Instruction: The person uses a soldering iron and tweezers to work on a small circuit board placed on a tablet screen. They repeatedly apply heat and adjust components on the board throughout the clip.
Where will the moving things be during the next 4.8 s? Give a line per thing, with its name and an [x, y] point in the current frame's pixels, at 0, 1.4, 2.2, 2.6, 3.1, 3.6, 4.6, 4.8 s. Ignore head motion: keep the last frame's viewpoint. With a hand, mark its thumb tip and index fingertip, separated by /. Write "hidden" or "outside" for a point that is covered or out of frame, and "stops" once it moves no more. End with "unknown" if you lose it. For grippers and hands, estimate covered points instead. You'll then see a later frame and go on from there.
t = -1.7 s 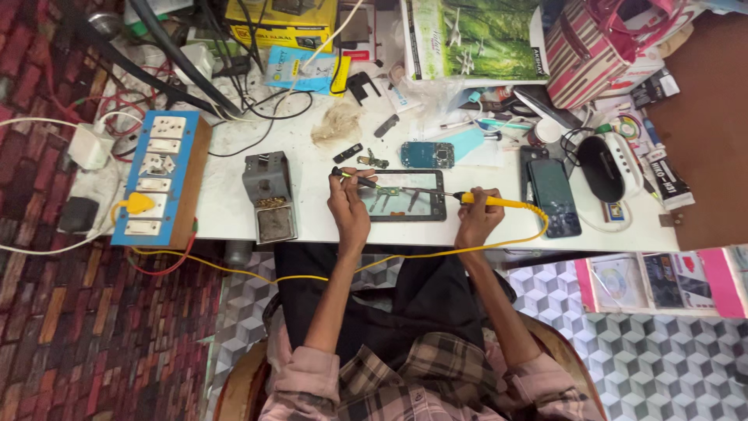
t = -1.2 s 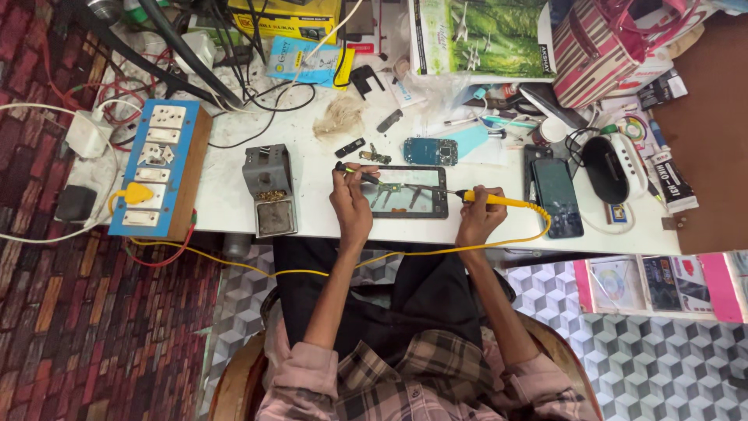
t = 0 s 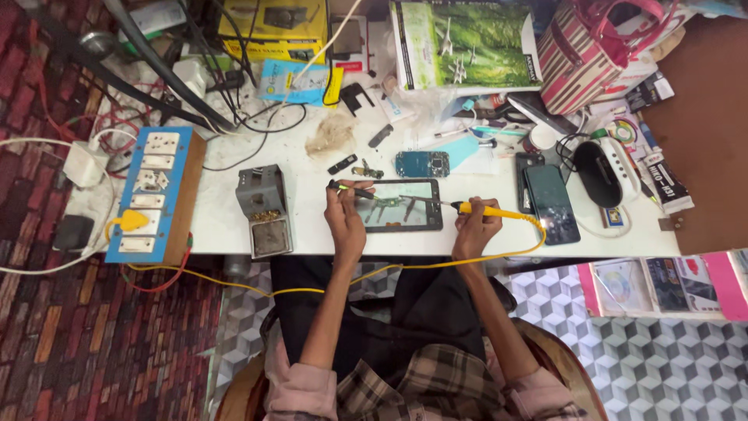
yellow soldering iron: [475, 209] [474, 212] [450, 193] [449, 181] [451, 178] [442, 168] [459, 199] [450, 204]
right hand: [478, 198]/[473, 206] [475, 200]/[472, 211] [435, 181]/[445, 199] [440, 170]/[445, 185] [439, 166]/[446, 184] [425, 160]/[440, 174] [448, 188]/[456, 203] [437, 190]/[452, 212]

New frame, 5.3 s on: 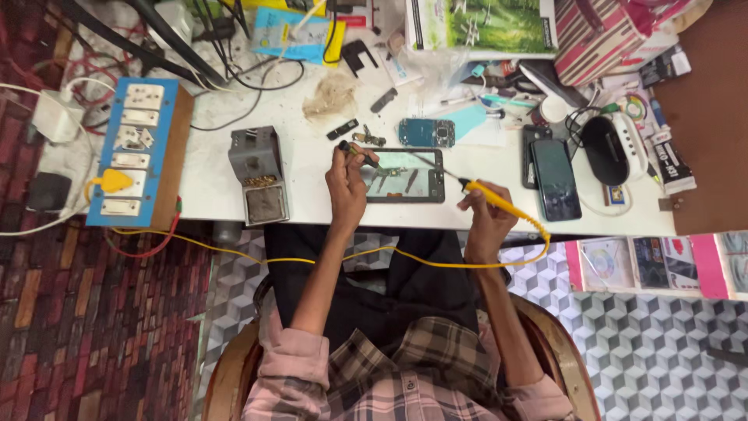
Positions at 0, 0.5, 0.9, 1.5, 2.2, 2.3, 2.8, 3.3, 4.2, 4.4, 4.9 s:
yellow soldering iron: [482, 191] [483, 177] [481, 176] [477, 178] [468, 177] [465, 172] [461, 166] [479, 177] stops
right hand: [476, 185]/[479, 181] [489, 170]/[483, 168] [489, 166]/[477, 175] [483, 168]/[475, 175] [463, 164]/[463, 173] [457, 161]/[460, 170] [453, 155]/[455, 162] [487, 167]/[478, 176] stops

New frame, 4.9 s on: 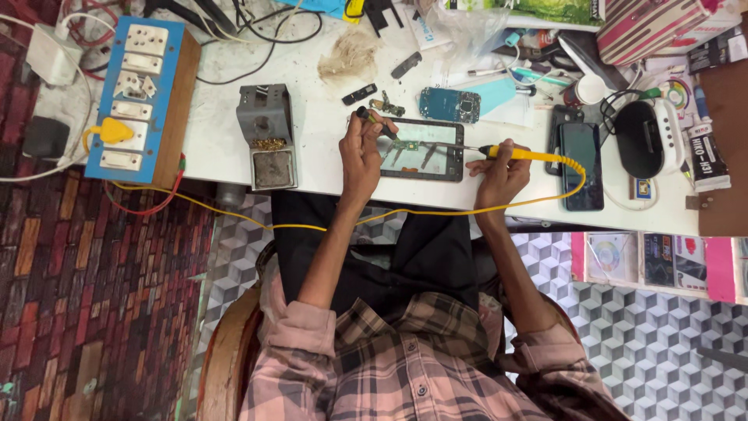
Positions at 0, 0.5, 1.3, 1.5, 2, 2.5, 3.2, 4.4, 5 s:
thin black and yellow hand tool: [378, 123] [376, 123] [383, 117] [382, 118] [381, 121] [376, 119] [377, 120] [384, 114] [383, 104]
small green circuit board: [407, 145] [407, 145] [407, 145] [407, 145] [407, 145] [411, 147] [413, 149] [418, 132] [417, 132]
left hand: [376, 119]/[381, 119] [373, 123]/[381, 123] [380, 115]/[386, 113] [380, 115]/[386, 115] [379, 117]/[383, 118] [369, 112]/[375, 111] [368, 113]/[377, 113] [377, 107]/[384, 104] [375, 102]/[381, 95]

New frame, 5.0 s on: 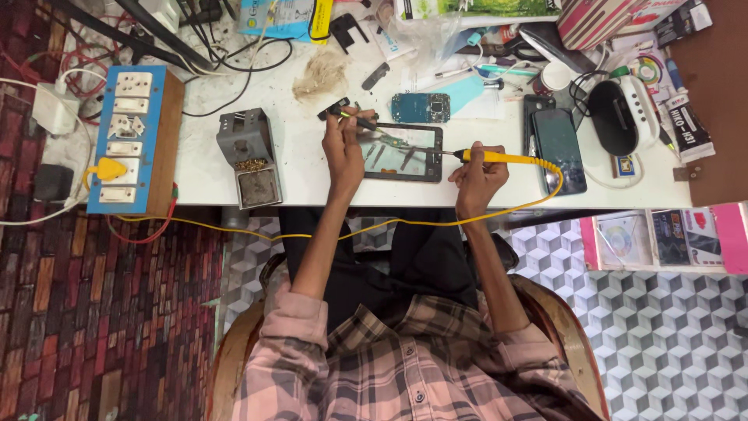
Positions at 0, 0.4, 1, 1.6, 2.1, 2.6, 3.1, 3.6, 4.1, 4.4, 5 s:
yellow soldering iron: [477, 156] [482, 156] [479, 156] [484, 156] [487, 150] [484, 149] [484, 149] [481, 150] [463, 140] [445, 131] [489, 145]
thin black and yellow hand tool: [358, 119] [353, 129] [356, 131] [360, 132] stops
left hand: [350, 118]/[356, 112] [344, 123]/[352, 117] [351, 126]/[356, 121] [356, 128]/[361, 127] [355, 137]/[365, 127] stops
right hand: [479, 143]/[475, 156] [486, 144]/[478, 156] [483, 141]/[478, 154] [487, 142]/[481, 153] [491, 137]/[487, 149] [488, 138]/[484, 150] [488, 137]/[484, 148] [482, 134]/[481, 148] [450, 126]/[459, 140] [433, 120]/[445, 137] [487, 132]/[488, 140]

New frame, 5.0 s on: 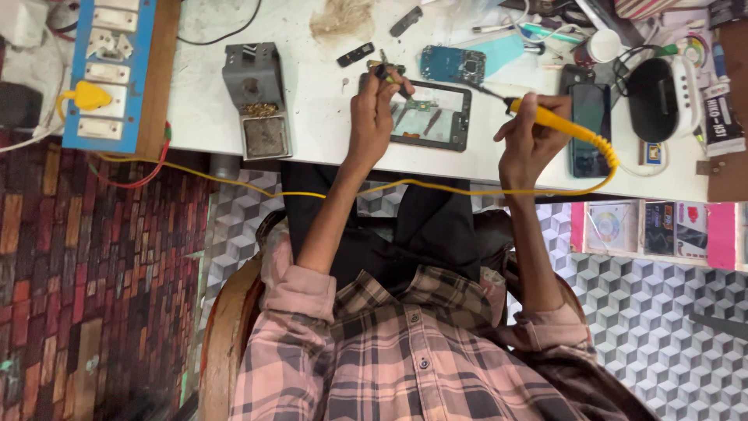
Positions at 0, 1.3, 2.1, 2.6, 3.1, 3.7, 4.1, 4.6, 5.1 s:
right hand: [533, 97]/[530, 106] [529, 116]/[533, 112] [528, 103]/[529, 118] [530, 103]/[527, 114] [524, 104]/[524, 116] stops

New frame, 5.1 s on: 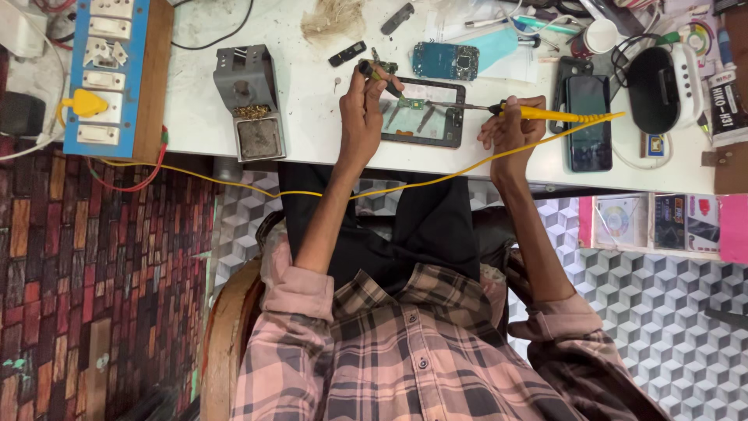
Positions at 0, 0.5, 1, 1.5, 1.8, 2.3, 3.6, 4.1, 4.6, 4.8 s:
yellow soldering iron: [514, 111] [514, 109] [509, 119] [492, 107] [480, 95] [520, 101] [511, 104] [511, 105] [514, 108] [517, 108]
right hand: [514, 96]/[516, 107] [515, 95]/[517, 105] [505, 103]/[510, 113] [483, 88]/[495, 103] [466, 82]/[479, 97] [521, 88]/[520, 99] [511, 92]/[508, 104] [511, 92]/[509, 105] [516, 95]/[513, 107] [521, 96]/[516, 110]

